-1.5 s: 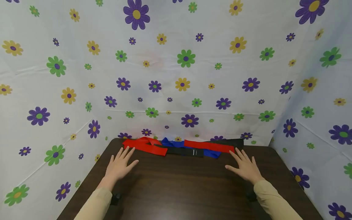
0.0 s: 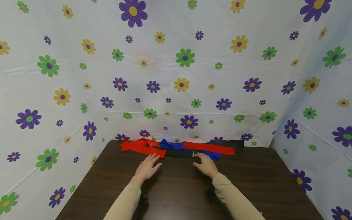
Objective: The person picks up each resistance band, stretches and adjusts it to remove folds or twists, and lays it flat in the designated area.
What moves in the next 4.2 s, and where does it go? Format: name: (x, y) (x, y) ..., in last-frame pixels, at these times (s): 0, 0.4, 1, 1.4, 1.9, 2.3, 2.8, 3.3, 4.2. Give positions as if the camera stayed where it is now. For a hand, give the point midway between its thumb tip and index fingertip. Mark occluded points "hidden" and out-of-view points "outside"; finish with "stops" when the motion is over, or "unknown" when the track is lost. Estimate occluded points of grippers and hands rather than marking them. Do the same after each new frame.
red resistance band: (144, 150) (144, 150) (144, 150) (147, 151) (159, 157) (161, 158) (163, 159) (171, 163) (175, 163)
left hand: (159, 161) (165, 164) (165, 161) (168, 157) (171, 157) (163, 160) (161, 164) (162, 174) (162, 175)
right hand: (194, 161) (183, 160) (176, 162) (173, 165) (170, 166) (171, 165) (170, 165) (178, 164) (181, 164)

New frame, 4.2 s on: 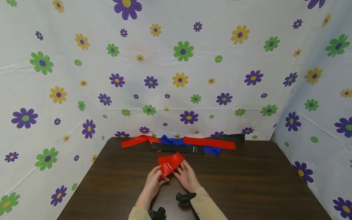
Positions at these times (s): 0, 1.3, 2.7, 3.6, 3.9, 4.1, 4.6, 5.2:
red resistance band: (175, 159) (187, 163) (190, 166) (186, 163) (184, 163) (181, 165) (177, 169) (171, 170)
left hand: (163, 171) (164, 173) (165, 173) (161, 173) (158, 174) (156, 176) (153, 182) (148, 191)
right hand: (182, 160) (203, 155) (216, 155) (210, 149) (207, 148) (205, 149) (199, 148) (192, 147)

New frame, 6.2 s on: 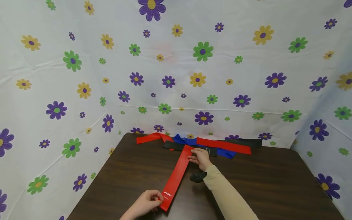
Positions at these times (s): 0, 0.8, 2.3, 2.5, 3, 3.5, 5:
left hand: (162, 206) (161, 212) (165, 212) (165, 213) (166, 213) (167, 212) (166, 202)
right hand: (192, 150) (183, 153) (183, 154) (183, 154) (185, 156) (184, 156) (205, 152)

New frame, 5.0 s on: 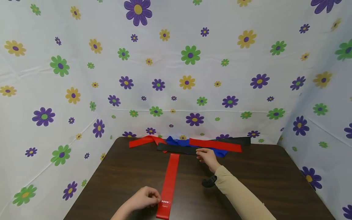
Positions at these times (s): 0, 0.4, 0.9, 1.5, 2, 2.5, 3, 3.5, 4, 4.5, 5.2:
left hand: (159, 204) (160, 177) (160, 160) (157, 152) (156, 149) (159, 150) (161, 150) (158, 149) (157, 148) (154, 144) (154, 144)
right hand: (197, 152) (207, 154) (212, 156) (211, 154) (209, 152) (208, 151) (207, 151) (206, 151) (205, 152) (205, 148) (207, 162)

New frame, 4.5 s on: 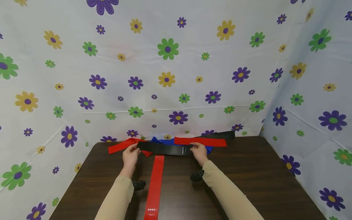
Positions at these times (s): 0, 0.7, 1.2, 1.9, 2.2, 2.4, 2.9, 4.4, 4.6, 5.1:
black resistance band: (165, 149) (165, 158) (165, 165) (164, 173) (165, 176) (165, 177) (165, 178) (167, 184) stops
left hand: (137, 147) (135, 148) (134, 152) (136, 153) (139, 153) (139, 153) (141, 153) (154, 152) (157, 152) (161, 153)
right hand: (190, 147) (193, 162) (193, 175) (191, 188) (191, 189) (189, 194) (189, 201) outside outside outside

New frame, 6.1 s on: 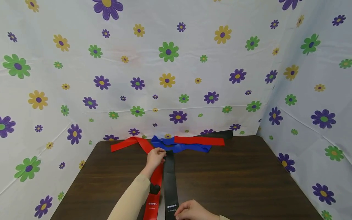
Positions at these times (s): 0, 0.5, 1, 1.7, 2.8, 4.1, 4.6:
left hand: (165, 153) (167, 155) (168, 156) (170, 158) (170, 156) (173, 154) (176, 150)
right hand: (176, 219) (171, 218) (171, 219) (170, 219) (172, 219) (208, 152) (217, 149)

